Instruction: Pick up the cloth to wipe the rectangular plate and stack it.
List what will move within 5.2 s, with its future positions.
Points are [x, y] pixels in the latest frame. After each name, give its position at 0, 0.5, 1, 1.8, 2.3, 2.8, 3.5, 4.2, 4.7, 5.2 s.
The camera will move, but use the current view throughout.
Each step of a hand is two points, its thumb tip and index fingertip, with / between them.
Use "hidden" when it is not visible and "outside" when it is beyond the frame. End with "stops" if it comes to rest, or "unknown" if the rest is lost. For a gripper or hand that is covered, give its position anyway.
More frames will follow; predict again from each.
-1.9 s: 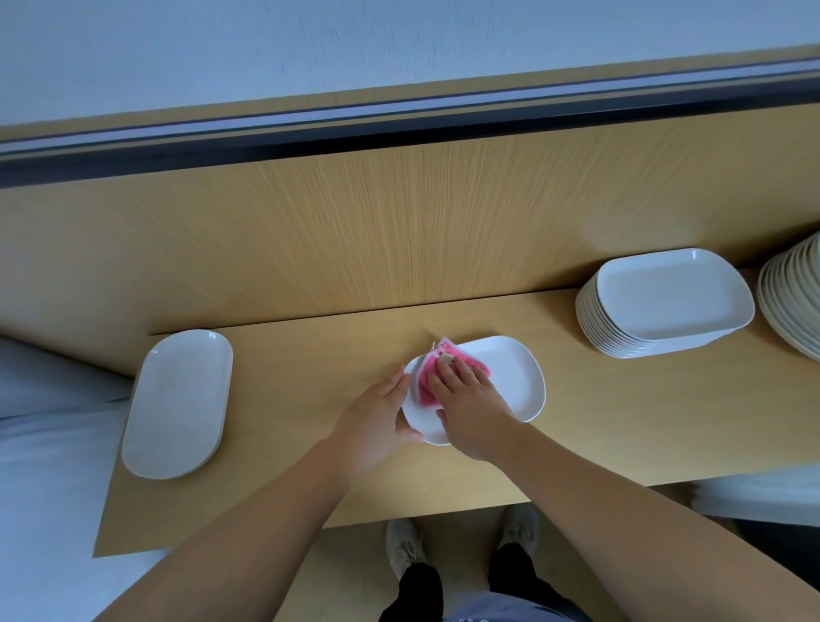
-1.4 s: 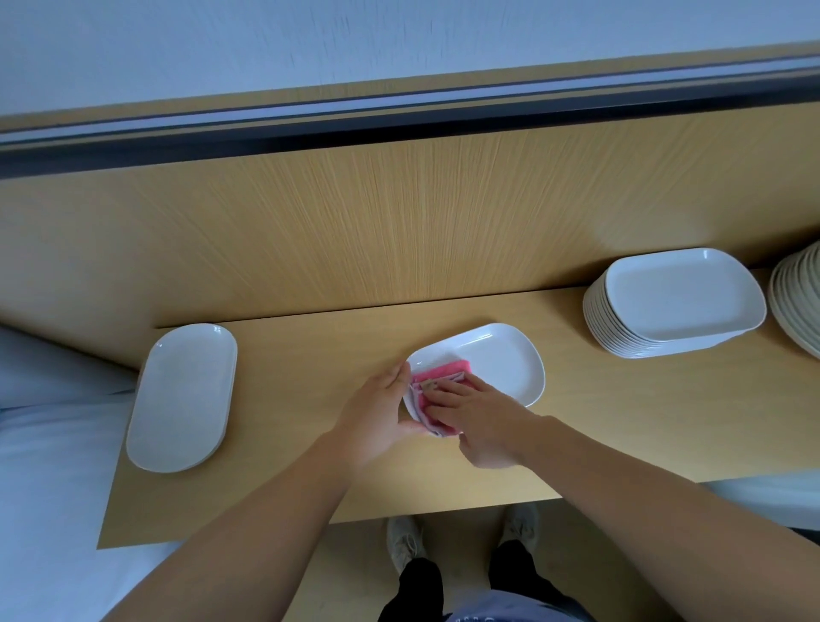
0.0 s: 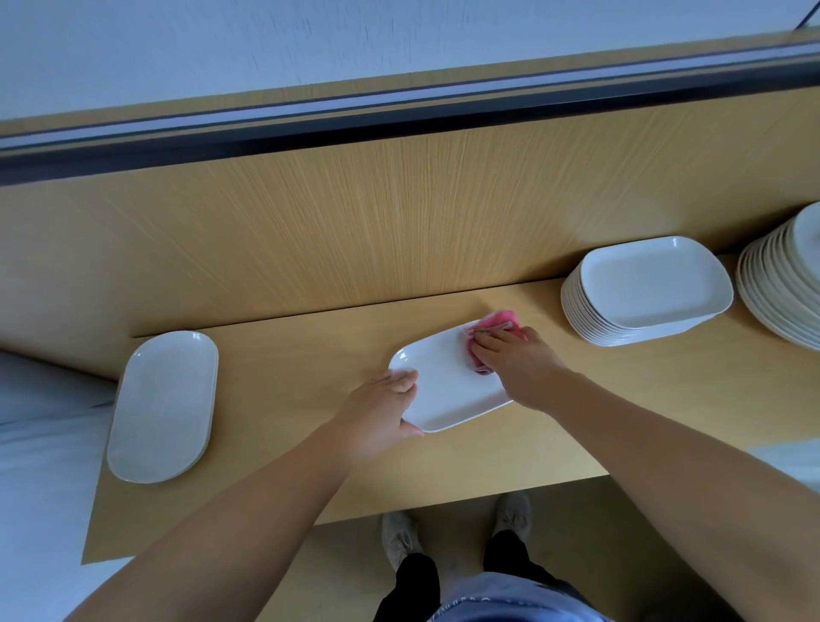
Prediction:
pink cloth: [491, 336] [502, 396] [524, 366] [523, 312] [465, 322] [440, 329] [491, 321] [506, 333] [522, 353] [499, 376]
white rectangular plate: [455, 375] [457, 375] [456, 369] [472, 361] [462, 363] [461, 363] [465, 368] [469, 375] [465, 379] [463, 361]
left hand: [428, 420]/[421, 367] [431, 420]/[421, 369] [424, 435]/[423, 424] [434, 339]/[432, 339] [423, 361]/[420, 348] [419, 363]/[416, 345] [420, 370]/[412, 349] [428, 417]/[426, 357] [429, 420]/[425, 361] [445, 411]/[418, 358]
right hand: [500, 363]/[469, 337] [528, 400]/[509, 408] [558, 380]/[533, 371] [546, 331]/[515, 304] [495, 350]/[455, 322] [464, 338]/[422, 304] [506, 336]/[494, 293] [508, 348]/[496, 307] [523, 368]/[514, 334] [492, 403]/[489, 365]

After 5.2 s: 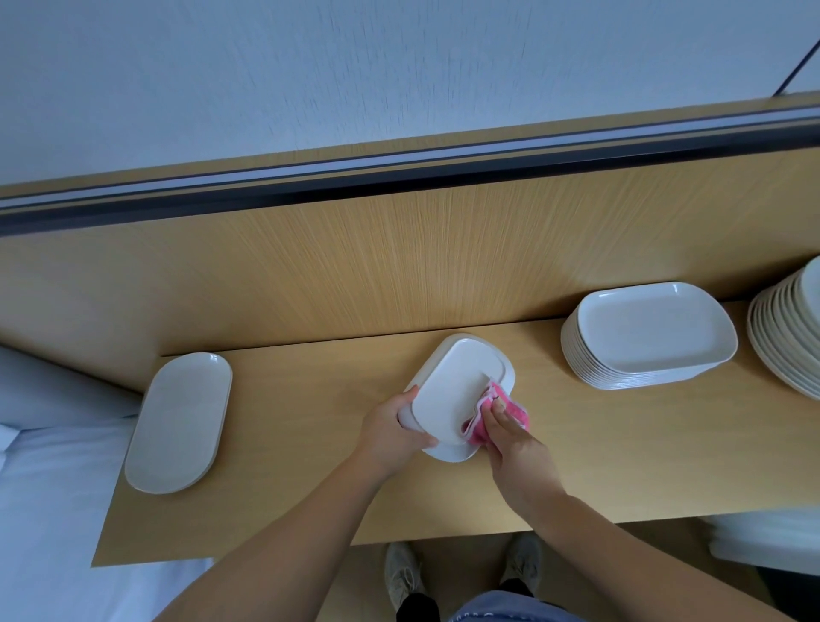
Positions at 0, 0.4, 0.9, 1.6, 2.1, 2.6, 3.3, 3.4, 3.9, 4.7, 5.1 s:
pink cloth: [493, 413] [474, 405] [493, 370] [449, 396] [486, 354] [472, 348] [307, 383] [293, 387] [292, 398] [526, 359] [725, 374]
white rectangular plate: [457, 396] [460, 394] [458, 391] [468, 392] [465, 393] [437, 373] [210, 414] [202, 421] [196, 416] [178, 420] [178, 420]
left hand: [436, 445]/[415, 390] [438, 442]/[418, 388] [437, 438]/[419, 381] [437, 436]/[429, 378] [435, 433]/[429, 376] [408, 406]/[414, 384] [160, 484]/[174, 459] [154, 485]/[168, 461] [166, 487]/[192, 462] [420, 367]/[425, 350] [587, 323]/[572, 328]
right hand: [485, 440]/[484, 402] [489, 441]/[475, 407] [503, 400]/[480, 376] [472, 423]/[433, 415] [496, 365]/[474, 356] [490, 356]/[471, 352] [337, 388]/[301, 388] [322, 394]/[285, 391] [316, 402]/[282, 393] [546, 377]/[522, 363] [739, 395]/[718, 368]

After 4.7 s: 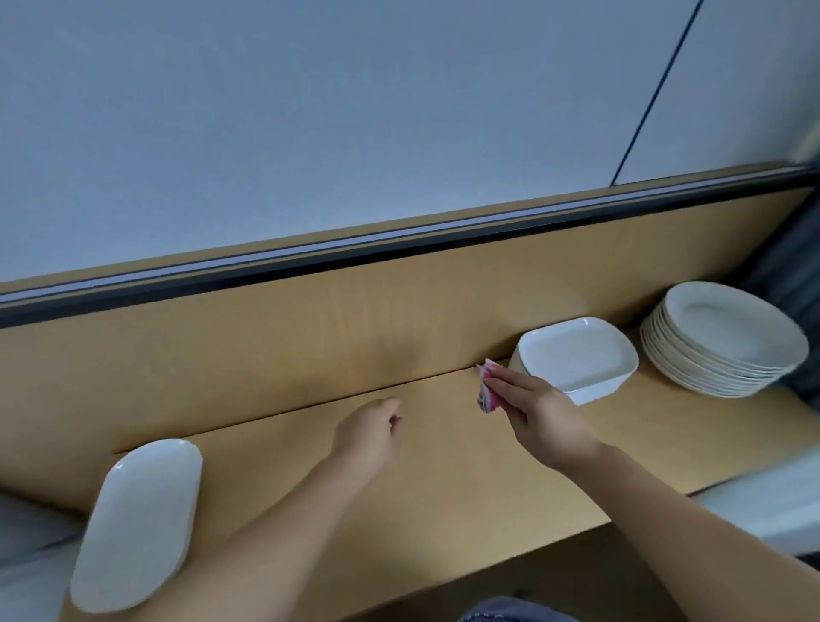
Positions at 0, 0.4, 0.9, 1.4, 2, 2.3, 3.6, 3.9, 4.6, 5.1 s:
pink cloth: [489, 387] [635, 378] [652, 368] [626, 339] [498, 411] [485, 416] [412, 458] [430, 465] [450, 436] [436, 417]
white rectangular plate: [578, 354] [578, 354] [566, 359] [524, 365] [438, 444] [441, 451] [447, 449] stops
left hand: [399, 412]/[401, 399] [529, 355]/[519, 362] [520, 361]/[518, 361] [469, 364]/[473, 363] [376, 445]/[381, 440] [379, 448]/[388, 451] [401, 480]/[384, 431] [397, 478]/[387, 432] [405, 513]/[395, 474] [419, 480]/[414, 460]
right hand: [507, 400]/[487, 391] [649, 393]/[629, 374] [668, 381]/[648, 362] [639, 350]/[624, 328] [513, 421]/[493, 400] [502, 425]/[480, 409] [423, 496]/[387, 467] [440, 497]/[407, 473] [486, 461]/[447, 458] [459, 443]/[424, 429]

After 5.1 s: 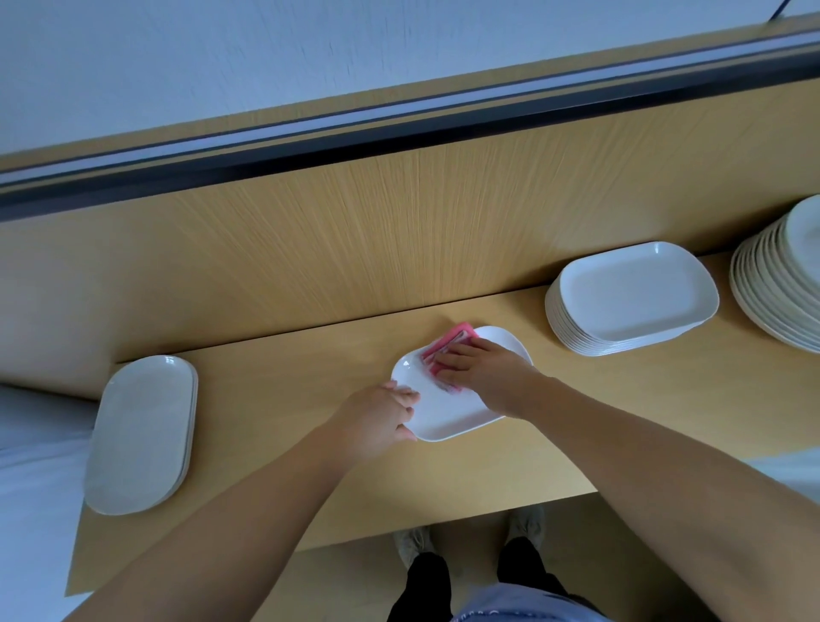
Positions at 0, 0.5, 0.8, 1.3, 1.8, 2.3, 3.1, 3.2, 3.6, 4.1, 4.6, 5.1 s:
pink cloth: [447, 351] [501, 356] [509, 385] [508, 387] [536, 361] [520, 294] [434, 346] [417, 353] [431, 356] [492, 344] [474, 331] [513, 358]
white rectangular plate: [461, 383] [457, 382] [460, 383] [459, 381] [461, 370] [459, 378] [454, 394] [451, 394] [450, 395] [454, 394] [453, 395] [453, 403]
left hand: [421, 421]/[419, 395] [422, 419]/[415, 398] [422, 421]/[415, 401] [423, 436]/[415, 411] [417, 448]/[437, 432] [415, 358]/[418, 355] [409, 391]/[410, 382] [404, 388]/[403, 383] [404, 391]/[400, 378] [403, 388]/[396, 360] [416, 433]/[408, 373] [424, 448]/[408, 390]
right hand: [472, 382]/[433, 364] [511, 382]/[480, 360] [517, 417]/[489, 405] [537, 398]/[515, 403] [568, 369]/[539, 374] [559, 302]/[517, 300] [468, 350]/[431, 347] [454, 358]/[417, 355] [456, 363]/[414, 335] [504, 362]/[478, 323] [491, 341]/[452, 323] [509, 372]/[492, 341]

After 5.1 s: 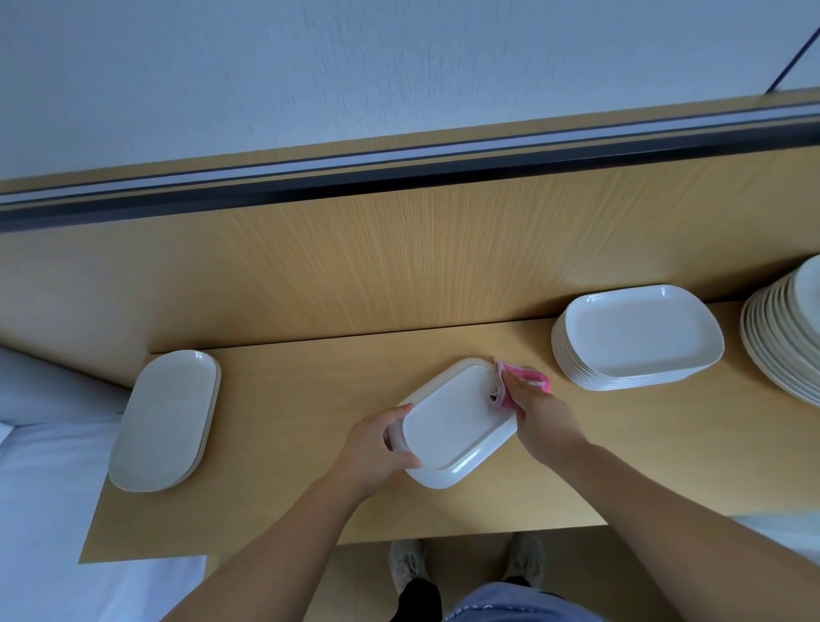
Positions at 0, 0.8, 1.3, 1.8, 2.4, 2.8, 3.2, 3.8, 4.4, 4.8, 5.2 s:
pink cloth: [515, 385] [508, 404] [486, 447] [462, 405] [481, 383] [444, 401] [443, 388] [490, 364] [458, 358] [366, 392] [289, 407]
white rectangular plate: [454, 422] [451, 404] [451, 395] [454, 395] [452, 392] [459, 392] [458, 392] [457, 389] [399, 384] [240, 391] [187, 416]
left hand: [422, 462]/[412, 405] [440, 455]/[410, 406] [438, 444]/[412, 398] [432, 444]/[419, 398] [428, 442]/[411, 387] [434, 440]/[418, 390] [430, 439]/[419, 387] [435, 435]/[420, 381] [389, 426]/[389, 404] [201, 479]/[206, 453] [130, 486]/[149, 453]
right hand: [510, 398]/[497, 366] [502, 418]/[492, 380] [496, 511]/[469, 459] [493, 465]/[453, 436] [512, 424]/[471, 403] [481, 435]/[434, 427] [471, 408]/[426, 401] [503, 376]/[472, 359] [486, 356]/[445, 345] [404, 385]/[353, 383] [330, 404]/[276, 402]

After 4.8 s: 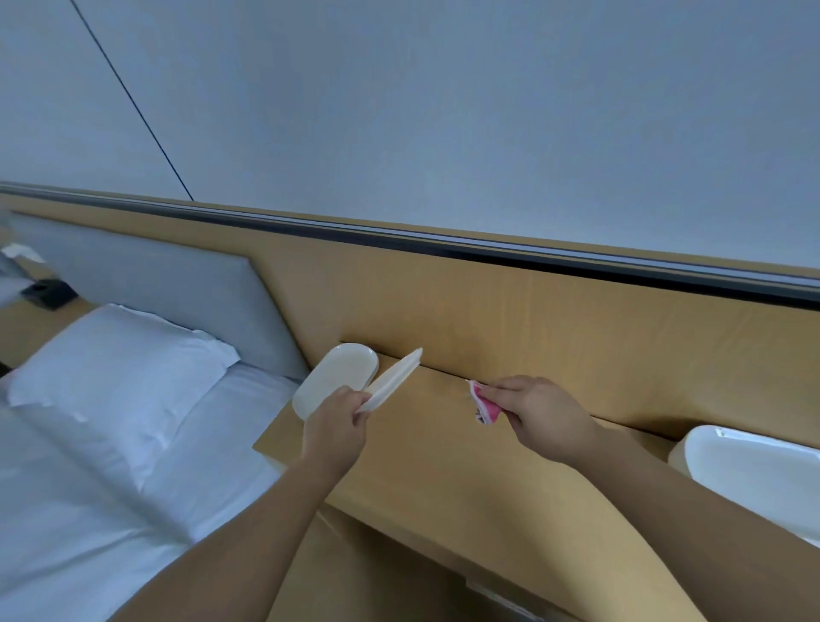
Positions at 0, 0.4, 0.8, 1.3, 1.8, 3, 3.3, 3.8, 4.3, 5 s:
pink cloth: [484, 401] [426, 393] [418, 398] [449, 398] [647, 431] outside outside [634, 414] [573, 430] [531, 444]
white rectangular plate: [389, 381] [345, 386] [340, 385] stops
white rectangular plate: [761, 477] [761, 477] [761, 477] [761, 477] [761, 477] [765, 480] [714, 466] [550, 449] [535, 463] [538, 463]
left hand: [362, 407]/[369, 395] [315, 401]/[330, 389] [312, 412]/[330, 414] [358, 397]/[363, 393] [527, 415]/[533, 411] [688, 444]/[685, 447] [644, 417]/[651, 421] [492, 415]/[497, 415] [480, 433]/[480, 438] [487, 475]/[493, 410]
right hand: [514, 410]/[478, 390] [453, 404]/[420, 384] [442, 408]/[414, 389] [473, 409]/[445, 385] [672, 446]/[647, 408] outside outside [657, 418]/[628, 400] [590, 434]/[570, 423] [515, 470]/[525, 418]

